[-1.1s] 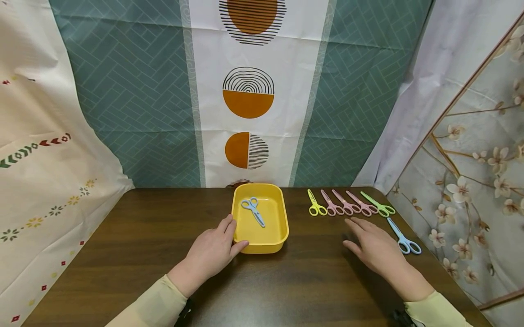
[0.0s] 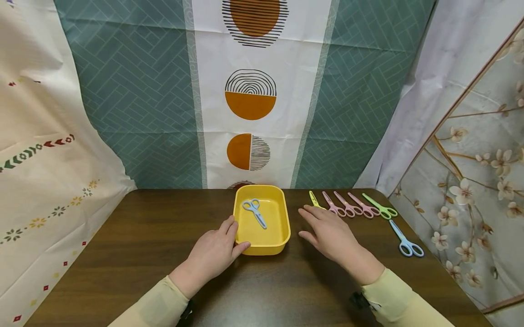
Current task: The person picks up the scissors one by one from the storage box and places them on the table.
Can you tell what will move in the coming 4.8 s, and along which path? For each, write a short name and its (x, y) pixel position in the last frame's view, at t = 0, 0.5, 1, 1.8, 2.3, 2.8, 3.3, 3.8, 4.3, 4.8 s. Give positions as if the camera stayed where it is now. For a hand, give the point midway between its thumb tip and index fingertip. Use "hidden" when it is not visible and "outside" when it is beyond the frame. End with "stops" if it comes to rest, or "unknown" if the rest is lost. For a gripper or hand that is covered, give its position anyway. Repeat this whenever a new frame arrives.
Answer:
right hand: (298, 222) (280, 221) (267, 220) (255, 218) (253, 219) (252, 221) (253, 222) (256, 227) (259, 225) (258, 223)

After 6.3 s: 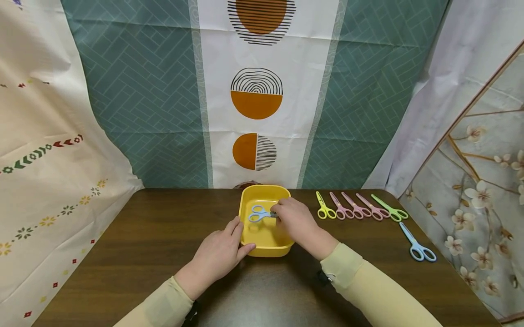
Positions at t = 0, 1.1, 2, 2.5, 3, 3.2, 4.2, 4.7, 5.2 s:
light blue scissors: (267, 214) (312, 214) (326, 240) (327, 248) (328, 251) (329, 253) (336, 262) (342, 269) (342, 267)
right hand: (274, 217) (321, 219) (335, 245) (334, 252) (336, 255) (336, 255) (340, 258) (340, 261) (336, 267)

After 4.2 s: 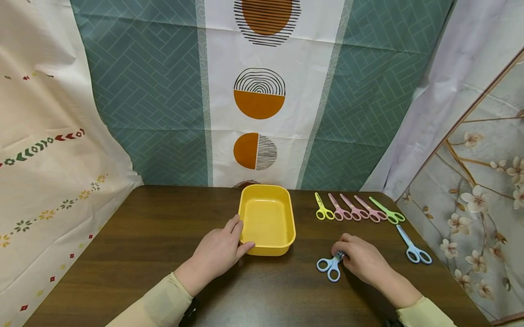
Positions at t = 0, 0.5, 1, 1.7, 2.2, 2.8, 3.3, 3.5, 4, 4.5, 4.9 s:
light blue scissors: (334, 263) (341, 269) (341, 267) (343, 265) (349, 261) (357, 255) (367, 251) (369, 249) (375, 246) (379, 244) (385, 243)
right hand: (338, 258) (338, 261) (334, 267) (332, 279) (344, 277) (354, 270) (361, 264) (364, 262) (368, 257) (371, 255) (377, 255)

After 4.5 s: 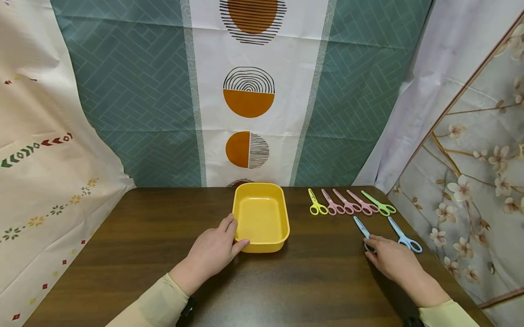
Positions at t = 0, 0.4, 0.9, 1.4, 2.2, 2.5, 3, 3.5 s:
light blue scissors: (368, 235) (373, 234) (380, 235) (382, 234) (381, 234) (381, 233) (376, 223) (376, 223)
right hand: (364, 248) (370, 247) (376, 246) (379, 246) (379, 246) (379, 246) (374, 243) (355, 232)

